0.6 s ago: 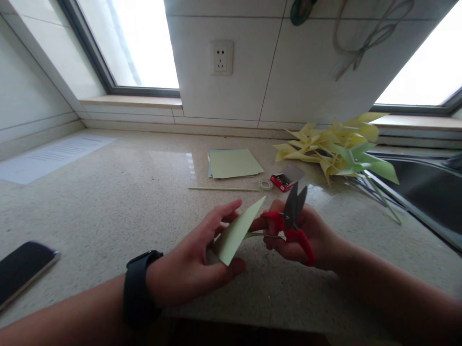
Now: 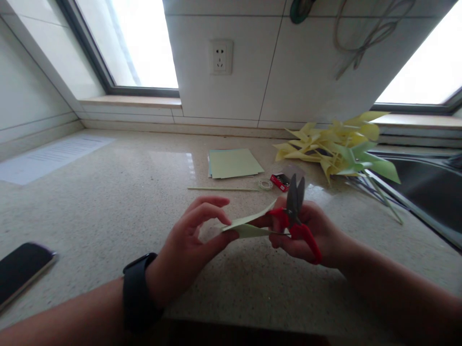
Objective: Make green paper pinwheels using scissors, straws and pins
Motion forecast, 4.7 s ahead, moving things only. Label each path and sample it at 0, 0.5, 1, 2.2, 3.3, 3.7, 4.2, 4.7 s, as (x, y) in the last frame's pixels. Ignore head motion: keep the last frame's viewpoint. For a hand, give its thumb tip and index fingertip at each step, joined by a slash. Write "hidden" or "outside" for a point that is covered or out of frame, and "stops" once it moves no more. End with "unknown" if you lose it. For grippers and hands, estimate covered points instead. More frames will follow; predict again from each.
folded green paper: (249, 224) (241, 216) (238, 212) (236, 223) (232, 218) (230, 217) (243, 230) (257, 239)
red-handled scissors: (295, 221) (292, 215) (322, 225) (318, 236) (328, 232) (327, 232) (311, 239) (307, 243)
left hand: (233, 234)/(228, 228) (223, 213)/(218, 213) (221, 211)/(216, 211) (222, 213)/(222, 211) (215, 209)/(213, 207) (214, 207)/(212, 206) (226, 221)/(228, 220) (232, 232)/(237, 230)
right hand: (269, 244)/(280, 236) (295, 241)/(285, 231) (335, 243)/(327, 240) (327, 258)/(328, 254) (334, 250)/(340, 251) (334, 252)/(338, 251) (319, 262)/(321, 257) (316, 272)/(319, 262)

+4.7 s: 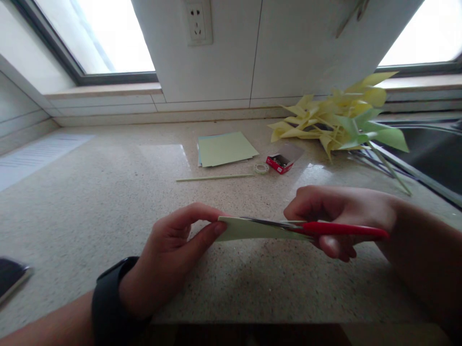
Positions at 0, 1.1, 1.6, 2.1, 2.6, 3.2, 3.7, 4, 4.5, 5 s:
folded green paper: (251, 230) (248, 230) (245, 225) (243, 211) (240, 207) (245, 210) (246, 208) (240, 204) (239, 207) (243, 218)
red-handled scissors: (310, 229) (308, 227) (305, 225) (296, 221) (279, 222) (284, 232) (285, 223) (284, 216) (278, 219) (279, 221)
left hand: (222, 224)/(227, 222) (221, 222)/(226, 221) (220, 218)/(225, 217) (222, 216)/(217, 214) (229, 223)/(225, 189) (233, 235)/(229, 187) (230, 231)/(231, 193) (228, 227)/(227, 187) (228, 228)/(230, 188) (237, 243)/(227, 209)
right hand: (322, 263)/(324, 248) (311, 256)/(321, 248) (318, 259)/(318, 239) (286, 244)/(298, 231) (266, 238)/(285, 224) (269, 249)/(278, 234) (273, 238)/(288, 226) (272, 232)/(290, 221) (263, 225)/(281, 220) (271, 229)/(288, 222)

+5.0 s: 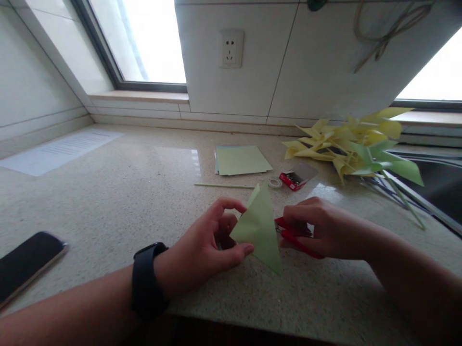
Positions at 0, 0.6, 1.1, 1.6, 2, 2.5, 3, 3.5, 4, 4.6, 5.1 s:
folded green paper: (258, 228) (254, 221) (252, 221) (255, 223) (248, 212) (238, 203) (239, 206) (243, 212) (245, 211) (247, 212) (246, 226)
red-handled scissors: (292, 235) (284, 195) (280, 196) (284, 196) (297, 208) (351, 229) (351, 237) (347, 242) (351, 242) (347, 245) (340, 242)
left hand: (254, 249)/(246, 217) (258, 249)/(238, 217) (255, 246)/(238, 220) (261, 257)/(248, 220) (245, 227)/(240, 211) (225, 209)/(231, 201) (223, 213)/(230, 204) (223, 217)/(231, 208) (230, 207)/(239, 208) (232, 214)/(238, 215) (244, 230)/(240, 212)
right hand: (283, 243)/(300, 238) (268, 218)/(273, 210) (260, 221)/(268, 208) (262, 220)/(271, 212) (299, 221)/(297, 226) (369, 252)/(352, 239) (368, 265)/(354, 246) (361, 271)/(348, 252) (378, 272)/(354, 253) (372, 275)/(349, 258) (372, 273)/(341, 254)

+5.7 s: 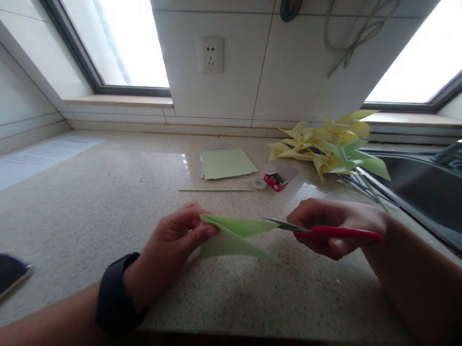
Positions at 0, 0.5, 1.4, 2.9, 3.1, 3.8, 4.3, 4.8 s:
folded green paper: (231, 236) (226, 239) (224, 232) (228, 248) (229, 245) (225, 239) (223, 237) (221, 241)
right hand: (340, 257)/(318, 248) (339, 261)/(317, 251) (338, 249)/(313, 258) (345, 248)/(330, 268) (345, 249)/(336, 264) (342, 253)/(340, 259) (343, 247)/(340, 256) (338, 247)/(341, 257)

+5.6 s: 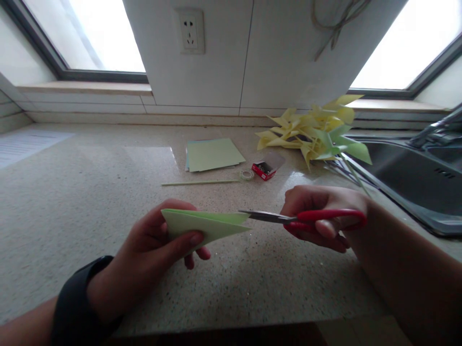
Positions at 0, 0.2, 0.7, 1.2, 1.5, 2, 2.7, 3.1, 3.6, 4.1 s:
folded green paper: (204, 226) (204, 228) (207, 231) (210, 234) (209, 232) (205, 230) (210, 234) (214, 237) (215, 236) (220, 242)
red-handled scissors: (300, 219) (302, 219) (302, 224) (298, 227) (296, 227) (293, 226) (290, 230) (290, 234) (287, 236) (284, 239)
left hand: (199, 233)/(196, 217) (200, 232)/(201, 231) (199, 233)/(204, 236) (201, 236)/(207, 240) (200, 235)/(205, 237) (188, 222)/(206, 222) (193, 232)/(212, 233) (195, 235)/(217, 234) (197, 235)/(219, 233) (201, 239)/(222, 246)
right hand: (325, 232)/(324, 240) (328, 232)/(323, 242) (327, 226)/(317, 254) (321, 232)/(324, 258) (319, 234)/(324, 253) (314, 237)/(320, 249) (312, 246)/(314, 249) (315, 250)/(310, 252) (315, 257)/(308, 253) (309, 255)/(304, 259)

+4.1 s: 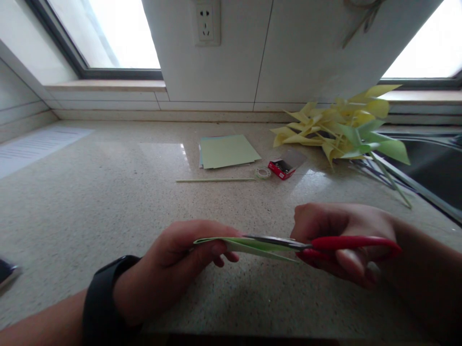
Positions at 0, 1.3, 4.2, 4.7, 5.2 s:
folded green paper: (244, 247) (246, 247) (256, 255) (252, 252) (251, 245)
left hand: (225, 242)/(246, 251) (220, 237)/(239, 235) (228, 251)/(250, 243) (235, 252)/(251, 233) (236, 249)/(256, 250)
right hand: (355, 271)/(338, 272) (348, 288)/(332, 268) (334, 305)/(330, 277) (328, 286)/(327, 266) (337, 280)/(338, 269)

